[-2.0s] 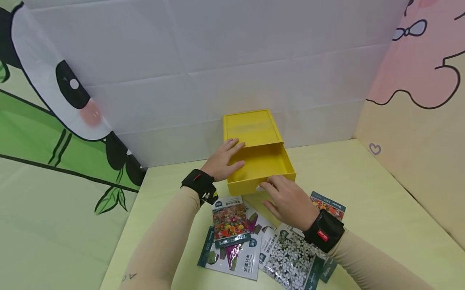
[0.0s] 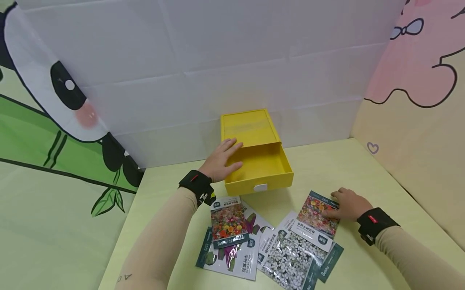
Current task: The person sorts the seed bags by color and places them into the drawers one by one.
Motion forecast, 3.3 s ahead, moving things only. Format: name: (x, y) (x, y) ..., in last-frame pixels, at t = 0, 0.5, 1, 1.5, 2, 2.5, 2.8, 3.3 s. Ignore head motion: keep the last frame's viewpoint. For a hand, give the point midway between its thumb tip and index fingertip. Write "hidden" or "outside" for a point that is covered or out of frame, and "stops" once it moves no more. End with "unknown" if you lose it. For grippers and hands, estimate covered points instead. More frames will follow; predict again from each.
multicolored flower seed packet: (317, 219) (317, 219) (317, 217) (319, 214) (321, 199) (324, 180) (328, 170) (327, 144)
right hand: (319, 205) (319, 209) (322, 208) (327, 193) (331, 179) (335, 157) (339, 149) (345, 125)

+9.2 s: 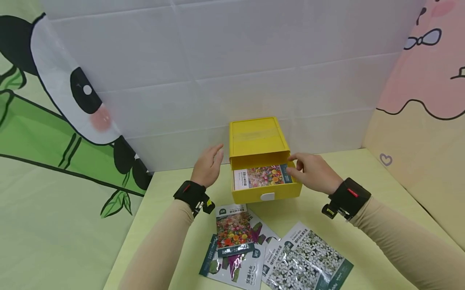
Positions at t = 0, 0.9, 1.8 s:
left hand: (218, 150) (212, 206) (222, 215)
right hand: (280, 166) (265, 147) (264, 143)

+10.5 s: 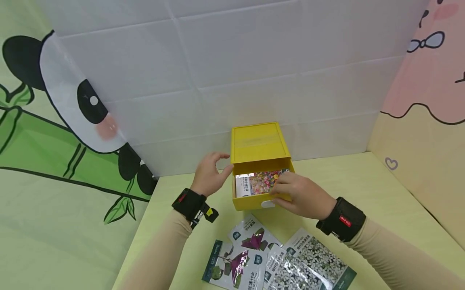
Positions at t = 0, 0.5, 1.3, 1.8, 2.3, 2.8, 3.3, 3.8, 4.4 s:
yellow drawer with white tab: (264, 198) (263, 196) (262, 195) (259, 186) (258, 178) (256, 169) stops
left hand: (226, 161) (242, 158) stops
right hand: (265, 200) (256, 214) (256, 204) (254, 195) (254, 187) (252, 181) (251, 178) stops

